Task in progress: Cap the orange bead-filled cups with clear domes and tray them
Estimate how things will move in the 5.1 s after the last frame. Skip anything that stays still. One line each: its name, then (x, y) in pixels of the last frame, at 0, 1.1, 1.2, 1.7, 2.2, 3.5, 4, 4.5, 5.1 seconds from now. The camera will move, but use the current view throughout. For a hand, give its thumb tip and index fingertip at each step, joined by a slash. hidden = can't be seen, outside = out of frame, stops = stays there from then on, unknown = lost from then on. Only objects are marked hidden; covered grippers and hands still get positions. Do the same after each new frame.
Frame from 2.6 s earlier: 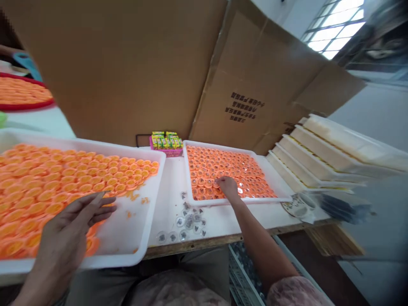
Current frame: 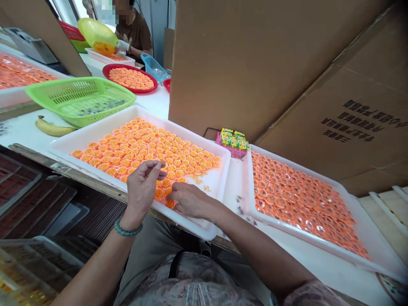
orange bead-filled cup: (171, 202) (183, 194) (190, 185) (196, 181) (198, 185) (198, 188) (202, 187) stops
clear plastic dome: hidden hidden hidden hidden hidden (231, 203) (208, 184) (203, 186) (202, 187)
left hand: (159, 165)/(162, 165) (175, 170)/(175, 170) (182, 173)/(183, 171) (196, 177)/(197, 174) (201, 179)/(201, 180) (206, 182)/(201, 183) (212, 191)/(210, 183) (212, 191)/(211, 183) (208, 189)/(210, 183)
right hand: (174, 206)/(167, 204) (181, 201)/(180, 192) (185, 192)/(184, 182) (202, 194)/(196, 187) (203, 187)/(195, 183) (233, 203)/(229, 199) (212, 187)/(209, 187) (207, 187)/(203, 187) (203, 196)/(200, 181)

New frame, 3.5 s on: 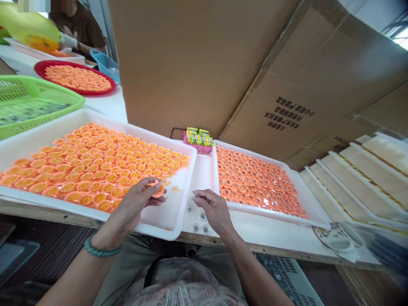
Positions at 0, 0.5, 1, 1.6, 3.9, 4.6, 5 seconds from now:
orange bead-filled cup: (158, 190) (160, 188) (162, 189) (162, 189) (262, 183) hidden hidden
clear plastic dome: (194, 198) (168, 184) (163, 186) (162, 188) (262, 182) hidden hidden
left hand: (164, 182)/(162, 184) (168, 190)/(169, 183) (168, 190)/(172, 182) (166, 189)/(171, 183) (160, 181)/(157, 177) (122, 176)/(126, 172) (126, 176)/(130, 172)
right hand: (195, 198)/(193, 194) (171, 186)/(169, 186) (167, 186)/(164, 187) (165, 196)/(159, 182) (255, 181)/(254, 181) (167, 174)/(166, 172) (168, 176)/(167, 179)

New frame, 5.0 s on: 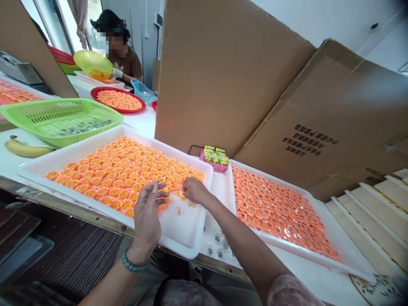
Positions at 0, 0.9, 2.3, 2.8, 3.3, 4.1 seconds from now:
orange bead-filled cup: (182, 192) (188, 204) (189, 215) (187, 211) (186, 208) (185, 206)
clear plastic dome: hidden hidden hidden hidden (213, 221) (200, 206)
left hand: (158, 187)/(159, 184) (186, 198)/(187, 197) (196, 217)/(194, 207) (194, 210)/(189, 204) (193, 204)/(186, 200) (191, 201)/(187, 198)
right hand: (185, 191)/(185, 194) (190, 210)/(193, 193) (198, 206)/(192, 201) (214, 232)/(210, 230) (214, 221)/(211, 217) (202, 210)/(202, 202)

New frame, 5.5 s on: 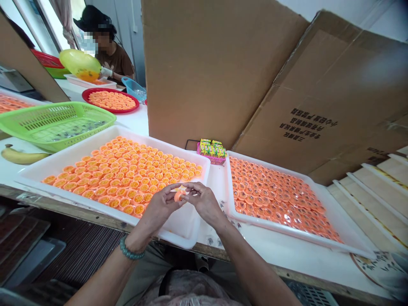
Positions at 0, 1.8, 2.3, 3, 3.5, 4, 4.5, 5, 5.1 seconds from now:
orange bead-filled cup: (180, 195) (289, 199) hidden hidden hidden hidden hidden hidden hidden
clear plastic dome: (183, 190) (289, 198) hidden hidden hidden hidden hidden hidden hidden
orange bead-filled cup: hidden hidden (188, 178) (184, 185) (178, 189) (178, 191) (178, 192) (180, 199) (180, 199)
left hand: (187, 200)/(185, 185) (175, 186)/(173, 183) (158, 183)/(160, 179) (158, 184)/(162, 182) (175, 186)/(177, 182) (179, 188)/(177, 186) (177, 188)/(178, 186) (186, 195)/(183, 192) (185, 195)/(182, 192)
right hand: (182, 196)/(181, 188) (283, 195)/(282, 195) (192, 176)/(191, 174) (187, 186)/(186, 187) (178, 193)/(176, 183) (183, 199)/(177, 196) (188, 205)/(183, 202) (211, 240)/(208, 235) (209, 234)/(207, 233)

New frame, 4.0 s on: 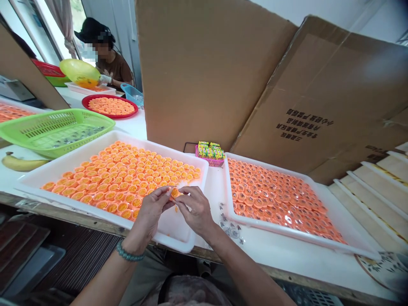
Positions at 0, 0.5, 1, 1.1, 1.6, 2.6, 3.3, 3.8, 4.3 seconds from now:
orange bead-filled cup: (174, 194) (174, 195) (177, 202) stops
clear plastic dome: hidden hidden (210, 240) (210, 240) (213, 236) (202, 209) (193, 195) (189, 200) (189, 199)
left hand: (175, 191)/(173, 189) (173, 191)/(174, 189) (182, 198)/(180, 195) (182, 198)/(179, 195) (181, 197)/(178, 194) stops
right hand: (179, 202)/(173, 200) (185, 208)/(179, 205) (209, 243)/(206, 238) (208, 237)/(206, 236) (215, 237)/(212, 238) (204, 205)/(203, 200) (192, 198)/(191, 188) stops

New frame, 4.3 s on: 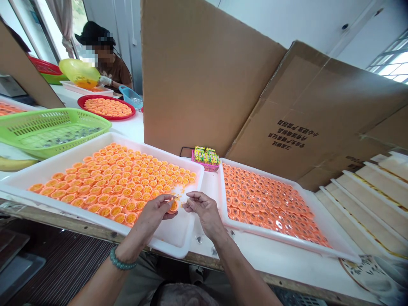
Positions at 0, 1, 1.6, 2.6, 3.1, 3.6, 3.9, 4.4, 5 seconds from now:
orange bead-filled cup: (173, 206) (173, 202) (174, 204) (245, 199) (274, 207) (285, 206) hidden hidden hidden
clear plastic dome: (186, 203) (183, 203) (175, 202) (246, 198) (274, 206) (285, 205) hidden hidden hidden
orange bead-filled cup: hidden hidden hidden hidden hidden hidden (197, 179) (185, 185) (170, 197)
right hand: (189, 201)/(188, 195) (182, 202)/(184, 200) (176, 200)/(176, 198) (249, 199)/(247, 199) (278, 203)/(279, 206) (277, 201)/(278, 199) (200, 179)/(197, 179) (186, 185)/(185, 186) (175, 201)/(168, 196)

